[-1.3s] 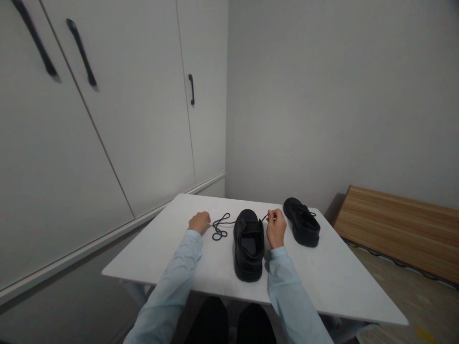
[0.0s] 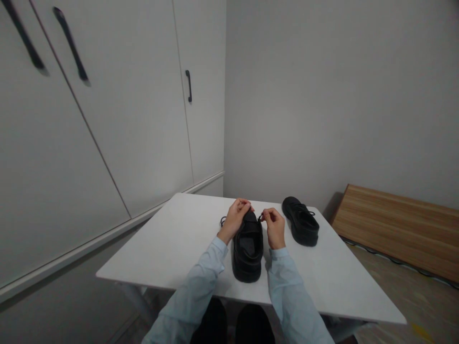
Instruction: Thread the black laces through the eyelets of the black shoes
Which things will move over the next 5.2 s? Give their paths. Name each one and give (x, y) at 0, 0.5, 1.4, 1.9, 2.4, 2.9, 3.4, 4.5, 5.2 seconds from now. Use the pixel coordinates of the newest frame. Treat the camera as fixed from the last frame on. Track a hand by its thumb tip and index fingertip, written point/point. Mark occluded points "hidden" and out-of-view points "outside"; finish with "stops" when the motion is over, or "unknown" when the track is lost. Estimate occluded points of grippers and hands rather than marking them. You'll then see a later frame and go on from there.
black shoelace: (245, 220) (247, 221) (248, 221) (248, 220) (248, 218) (253, 206) (254, 194) (257, 162) (251, 174)
left hand: (250, 204)/(250, 205) (259, 216)/(256, 216) (258, 215)/(256, 214) (259, 215)/(257, 214) (255, 208)/(253, 208) (259, 189)/(257, 189) (264, 166)/(262, 167) (268, 112)/(269, 112) (246, 125)/(245, 127)
right hand: (264, 210)/(262, 216) (262, 211)/(261, 218) (260, 212)/(256, 208) (259, 213)/(255, 210) (251, 223)/(255, 205) (251, 225)/(252, 212) stops

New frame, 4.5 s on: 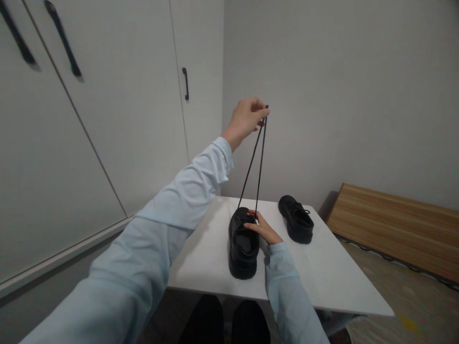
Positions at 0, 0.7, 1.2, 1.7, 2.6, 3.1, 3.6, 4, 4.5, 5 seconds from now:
black shoelace: (253, 161) (247, 173) (237, 193) (231, 214) (234, 224) (234, 224) (233, 223) (229, 222) (228, 224) (236, 216)
left hand: (264, 111)/(264, 112) (242, 124)/(241, 126) (233, 144)/(232, 145) (235, 198)/(235, 199) (236, 221)/(235, 220) (236, 220)/(235, 222) (234, 224)/(236, 222) (230, 213)/(232, 213) (224, 218)/(227, 217) (230, 214)/(231, 213)
right hand: (246, 225)/(248, 212) (246, 224)/(248, 211) (247, 223)/(249, 209) (247, 222)/(245, 215) (244, 223)/(240, 220) (243, 225)/(239, 222) (241, 224)/(239, 223) (242, 221)/(241, 223) (248, 218)/(247, 220) (264, 207)/(263, 208)

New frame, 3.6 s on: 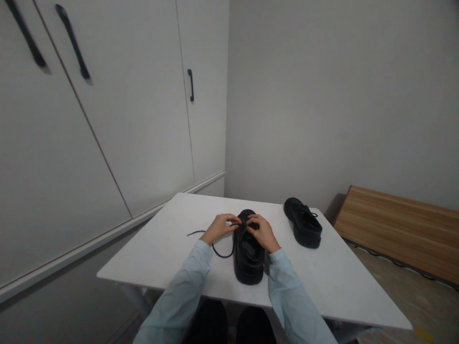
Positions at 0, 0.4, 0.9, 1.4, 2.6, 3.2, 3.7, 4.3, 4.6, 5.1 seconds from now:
black shoelace: (239, 226) (234, 224) (233, 226) (241, 219) (266, 219) (261, 225) (260, 225) (262, 226) (261, 227) (251, 220)
left hand: (240, 227)/(242, 224) (235, 215)/(237, 215) (229, 221)/(232, 219) (236, 217)/(236, 215) (256, 224)/(263, 223) (255, 230)/(256, 229) (255, 230)/(256, 228) (261, 227)/(257, 225) (259, 226)/(258, 227) (250, 214)/(248, 214)
right hand: (246, 227)/(245, 226) (248, 224)/(247, 226) (254, 221)/(253, 223) (271, 210)/(269, 211) (292, 197)/(290, 197) (265, 220)/(267, 224) (259, 223)/(262, 227) (259, 221)/(259, 221) (260, 220)/(260, 221) (262, 224)/(263, 225)

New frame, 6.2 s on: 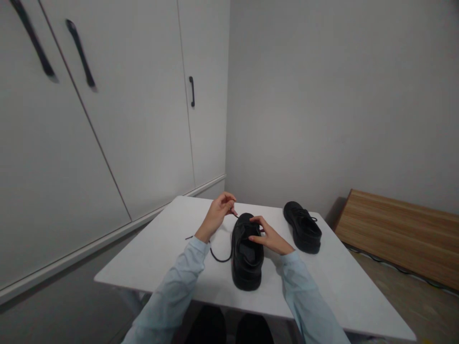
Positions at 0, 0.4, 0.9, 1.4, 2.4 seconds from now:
black shoelace: (238, 222) (238, 227) (238, 230) (239, 231) (246, 229)
left hand: (236, 202)/(235, 202) (238, 228)/(238, 225) (242, 231)/(241, 232) (244, 232)/(242, 230) (246, 238)/(247, 226)
right hand: (250, 238)/(250, 222) (250, 234)/(251, 228) (245, 234)/(244, 235) (244, 234)/(244, 236) (263, 225)/(265, 230)

